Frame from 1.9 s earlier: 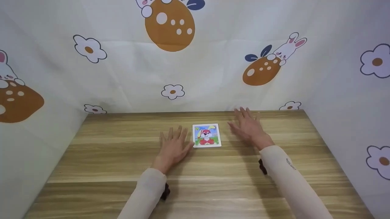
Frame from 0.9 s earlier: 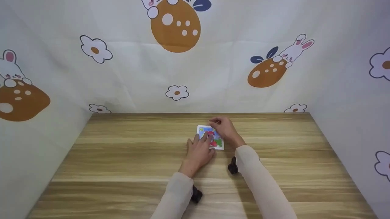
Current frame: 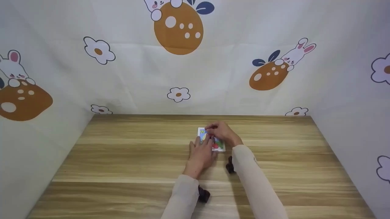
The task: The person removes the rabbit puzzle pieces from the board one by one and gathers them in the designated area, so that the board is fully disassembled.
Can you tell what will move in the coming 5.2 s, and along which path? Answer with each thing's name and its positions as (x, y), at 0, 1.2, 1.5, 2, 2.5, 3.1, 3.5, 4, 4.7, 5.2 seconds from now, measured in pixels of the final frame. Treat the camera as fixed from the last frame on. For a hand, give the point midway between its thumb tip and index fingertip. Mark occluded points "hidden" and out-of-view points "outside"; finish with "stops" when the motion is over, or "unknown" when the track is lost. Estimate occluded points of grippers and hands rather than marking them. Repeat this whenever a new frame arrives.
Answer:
blue and green corner puzzle piece: (203, 132) (203, 132) (203, 132) (203, 132) (206, 128) (233, 127) (241, 132) stops
right hand: (204, 132) (203, 132) (203, 132) (202, 130) (206, 126) (233, 126) (241, 131) (241, 131) (236, 127) (219, 128)

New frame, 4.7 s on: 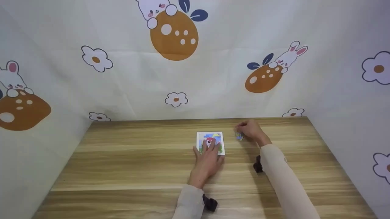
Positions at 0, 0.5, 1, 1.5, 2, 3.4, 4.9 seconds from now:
blue and red edge puzzle piece: (209, 136) (209, 136) (209, 136) (209, 137) (209, 136) (209, 136) (238, 132)
right hand: (234, 130) (217, 131) (208, 135) (205, 137) (206, 137) (208, 138) (237, 129)

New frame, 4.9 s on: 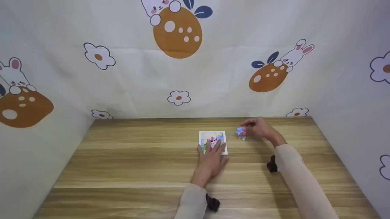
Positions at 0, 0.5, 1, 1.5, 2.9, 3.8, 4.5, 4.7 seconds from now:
blue and red edge puzzle piece: (241, 131) (252, 134) stops
right hand: (240, 128) (252, 132) (251, 134) (250, 135) (221, 137) (218, 140) (218, 139) (220, 136)

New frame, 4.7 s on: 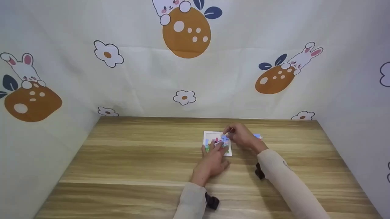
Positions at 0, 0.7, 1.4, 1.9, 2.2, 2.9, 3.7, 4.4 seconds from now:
blue and yellow corner puzzle piece: (225, 137) (245, 132) (267, 135) (269, 138) stops
right hand: (224, 137) (242, 130) (265, 133) (266, 136) (266, 136) (265, 138) (256, 133) (223, 131)

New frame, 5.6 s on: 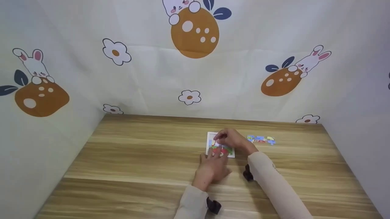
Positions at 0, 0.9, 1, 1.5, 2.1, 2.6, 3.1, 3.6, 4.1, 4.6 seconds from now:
puzzle piece with yellow rabbit ear: (212, 143) (213, 143) (213, 143) (220, 137) (243, 139) (252, 147) stops
right hand: (215, 143) (213, 142) (213, 143) (221, 136) (243, 138) (252, 146) (252, 149) (252, 149) (251, 148) (245, 144)

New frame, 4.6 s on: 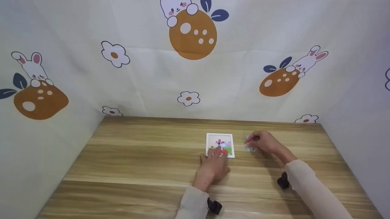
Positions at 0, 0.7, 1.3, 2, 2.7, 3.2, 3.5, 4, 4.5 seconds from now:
puzzle piece with white rabbit face: (220, 144) (220, 144) (221, 145) (221, 145) (220, 144) (226, 141) (240, 138) (262, 146) (264, 148)
right hand: (245, 144) (224, 140) (219, 142) (219, 142) (218, 141) (226, 136) (240, 135) (262, 142) (262, 145)

